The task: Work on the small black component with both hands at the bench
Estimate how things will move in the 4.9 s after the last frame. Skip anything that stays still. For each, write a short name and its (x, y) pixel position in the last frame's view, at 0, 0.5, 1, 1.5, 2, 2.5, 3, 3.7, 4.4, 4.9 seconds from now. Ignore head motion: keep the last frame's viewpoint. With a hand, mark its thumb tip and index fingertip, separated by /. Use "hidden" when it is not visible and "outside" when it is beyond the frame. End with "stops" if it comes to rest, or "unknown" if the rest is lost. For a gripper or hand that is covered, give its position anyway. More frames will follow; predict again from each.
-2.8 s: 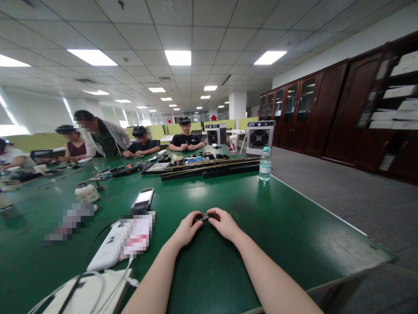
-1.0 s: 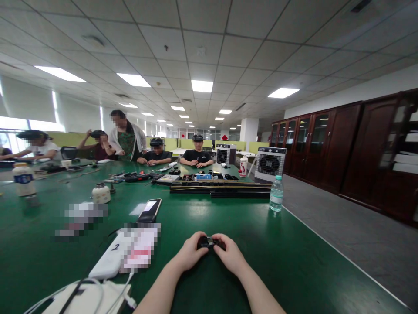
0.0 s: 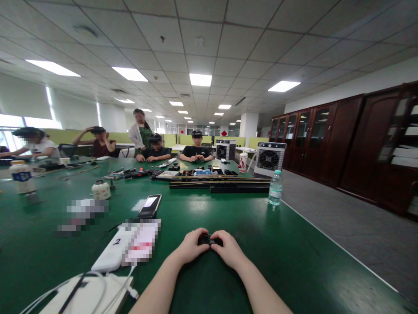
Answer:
tiny dark insert piece: hidden (215, 230) (223, 224) (226, 222) (227, 222) (226, 222) (226, 222) (226, 220) (217, 226) (211, 234)
right hand: (213, 246)/(210, 241) (216, 234)/(215, 230) (222, 224)/(223, 222) (226, 223)/(227, 222) (226, 223)/(228, 222) (226, 223)/(227, 222) (227, 222)/(227, 222) (226, 220)/(226, 220) (216, 228)/(217, 225) (214, 239)/(211, 232)

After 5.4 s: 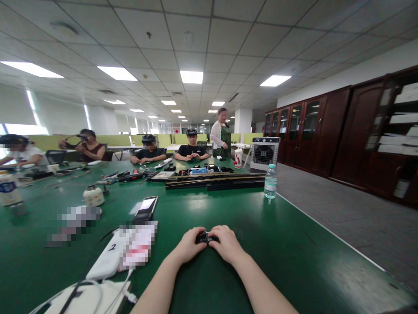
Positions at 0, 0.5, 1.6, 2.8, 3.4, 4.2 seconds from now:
right hand: (211, 243)/(206, 239) (211, 242)/(208, 238) (214, 242)/(209, 232) (214, 239)/(209, 229) (214, 235)/(210, 228) (214, 235)/(209, 228)

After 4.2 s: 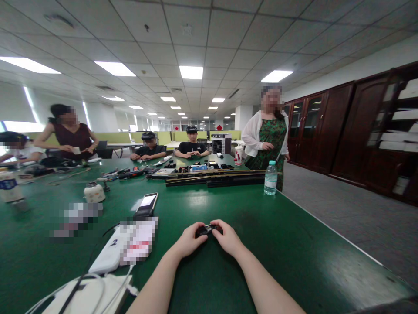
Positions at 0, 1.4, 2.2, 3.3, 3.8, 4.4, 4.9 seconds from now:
tiny dark insert piece: hidden hidden (215, 220) (223, 214) stops
right hand: (214, 231)/(209, 224) (212, 234)/(208, 229) (216, 223)/(216, 219) (224, 216)/(223, 212) (225, 216)/(225, 213) stops

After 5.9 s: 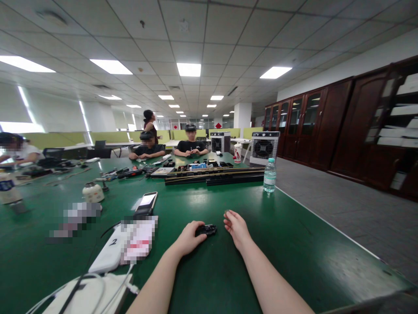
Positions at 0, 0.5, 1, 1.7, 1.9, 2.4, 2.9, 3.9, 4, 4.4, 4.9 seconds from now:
tiny dark insert piece: (225, 213) (225, 213) (224, 212) (212, 220) (210, 223) hidden hidden hidden hidden hidden hidden
right hand: (226, 212)/(227, 211) (227, 211)/(228, 211) (224, 211)/(226, 210) (214, 224)/(211, 217) (212, 227)/(208, 222) (212, 234)/(207, 230) (212, 236)/(207, 229) (214, 232)/(211, 221) stops

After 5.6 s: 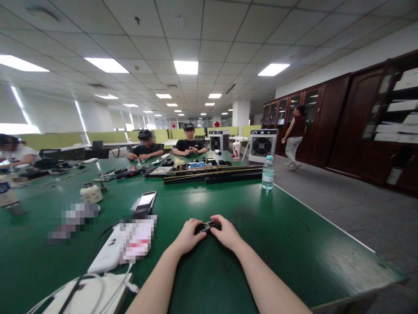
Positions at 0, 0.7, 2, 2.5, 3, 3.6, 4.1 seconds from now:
right hand: (213, 229)/(210, 219) (211, 233)/(208, 225) (211, 228)/(209, 224) (213, 219)/(214, 215) (218, 214)/(218, 212) stops

